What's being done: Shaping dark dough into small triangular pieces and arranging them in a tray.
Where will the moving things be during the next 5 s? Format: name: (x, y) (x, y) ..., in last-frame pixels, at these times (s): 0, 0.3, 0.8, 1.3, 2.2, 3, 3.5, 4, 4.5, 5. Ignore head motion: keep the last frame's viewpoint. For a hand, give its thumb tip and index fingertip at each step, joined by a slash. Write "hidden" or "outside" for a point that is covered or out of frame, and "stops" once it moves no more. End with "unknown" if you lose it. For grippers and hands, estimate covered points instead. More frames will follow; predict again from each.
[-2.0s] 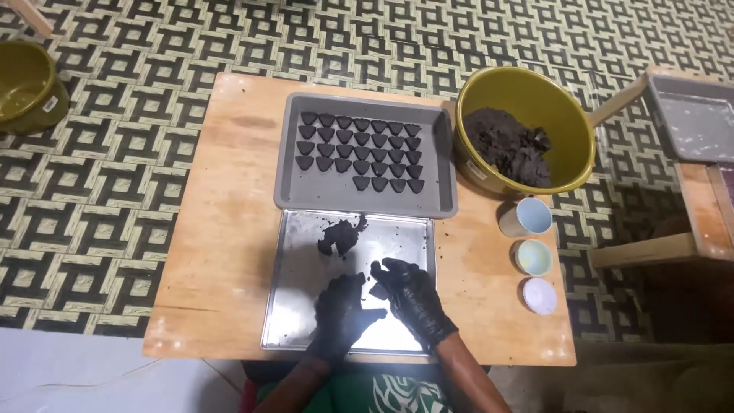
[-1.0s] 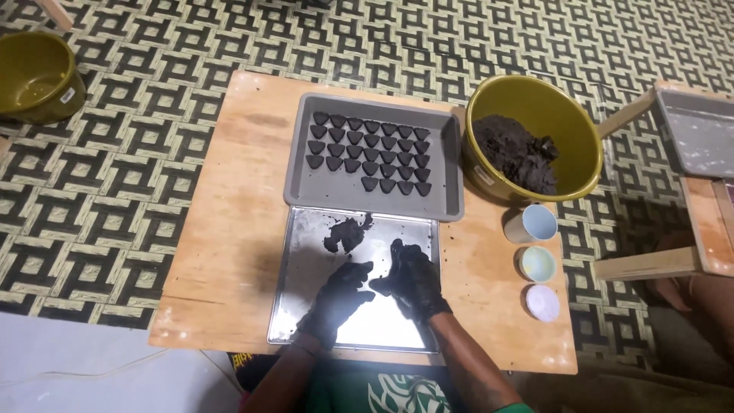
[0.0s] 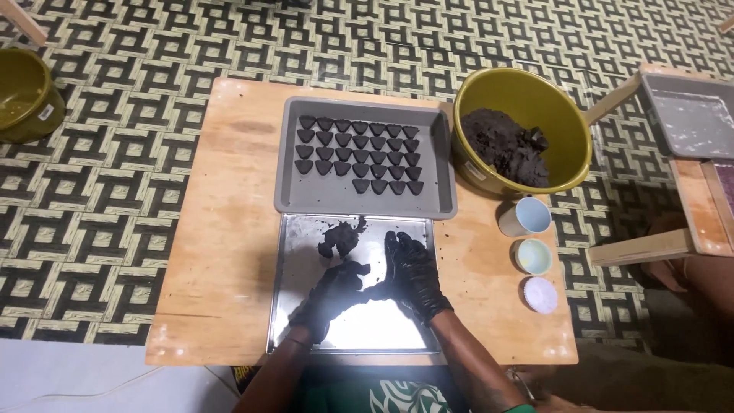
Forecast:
right hand: (364, 292)/(388, 234) (364, 286)/(390, 226) (374, 282)/(396, 224) (367, 297)/(388, 234) (382, 281)/(398, 228) (366, 299)/(390, 233) (381, 288)/(406, 233) (386, 260)/(396, 240) (377, 282)/(391, 239) (367, 287)/(393, 236)

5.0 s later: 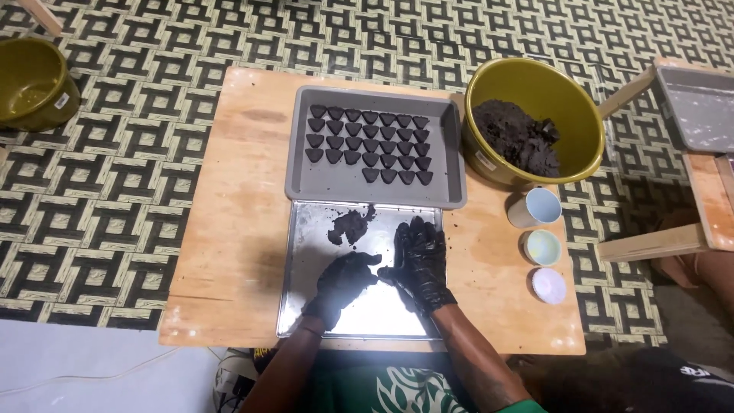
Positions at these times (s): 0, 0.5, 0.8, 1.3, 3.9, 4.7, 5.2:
left hand: (372, 267)/(377, 265) (382, 278)/(380, 268) (378, 277)/(379, 267) (375, 278)/(379, 261) (372, 261)/(376, 269) (377, 268)/(376, 259) (382, 271)/(378, 251)
right hand: (375, 275)/(402, 225) (371, 281)/(400, 226) (383, 278)/(408, 224) (394, 265)/(414, 218) (404, 255)/(401, 251) stops

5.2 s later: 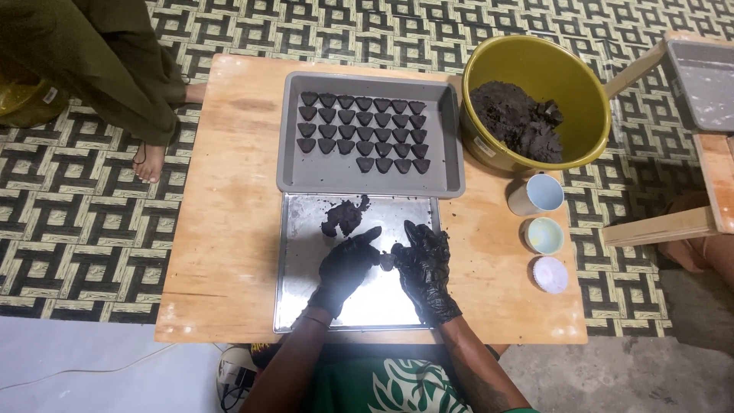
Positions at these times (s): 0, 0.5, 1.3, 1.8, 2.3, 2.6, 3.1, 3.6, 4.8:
triangular dark dough piece: (387, 262) (386, 262) (385, 262) (384, 263) (385, 261) (385, 257) (387, 248) (349, 172) (344, 166)
triangular metal cutter: (387, 263) (386, 263) (389, 290) stops
left hand: (379, 264)/(374, 244) (383, 267)/(375, 236) (362, 259)/(350, 249) (364, 264)/(349, 243) (373, 271)/(352, 255) (383, 253)/(360, 248) (378, 266)/(365, 249) stops
right hand: (395, 251)/(396, 247) (393, 251)/(397, 243) (396, 269)/(409, 259) (377, 268)/(394, 276) (381, 267)/(393, 276) (383, 264)/(394, 273) (384, 250)/(389, 257) (356, 185)/(356, 181) (341, 177)/(357, 113)

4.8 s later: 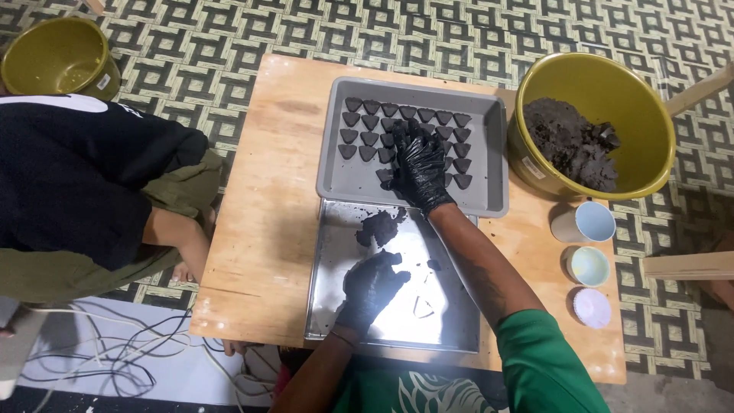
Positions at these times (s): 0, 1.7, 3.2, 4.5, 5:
triangular dark dough piece: (384, 176) (382, 154) stops
left hand: (416, 279)/(396, 259) (371, 252)/(370, 256) unknown
right hand: (380, 186)/(403, 123) (408, 268)/(409, 263) unknown

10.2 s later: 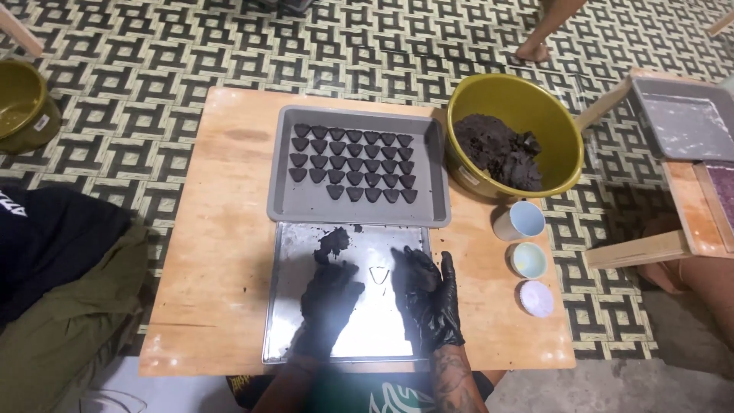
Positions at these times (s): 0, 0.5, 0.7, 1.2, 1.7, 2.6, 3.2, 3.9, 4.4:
triangular metal cutter: (378, 275) (378, 275) (378, 275) (378, 275) (378, 275) hidden hidden (366, 286) (362, 280)
small lump of dark dough: (423, 278) (416, 281) (425, 294) (426, 288) (429, 304) (415, 287) (421, 275) (419, 271) (416, 279)
left hand: (356, 279)/(356, 272) (346, 252)/(340, 243) (369, 297)/(347, 272) (360, 270)/(334, 220) (384, 279)/(352, 226) (369, 274)/(364, 245) (384, 285)/(385, 281) (360, 291)/(367, 270) (353, 281)/(346, 271)
right hand: (442, 253)/(419, 254) (425, 264)/(408, 257) (441, 260)/(416, 254) (434, 262)/(421, 247) (445, 263)/(417, 282) (435, 261)/(419, 256) (432, 264)/(415, 251) (432, 266)/(415, 249) (408, 275)/(404, 258)

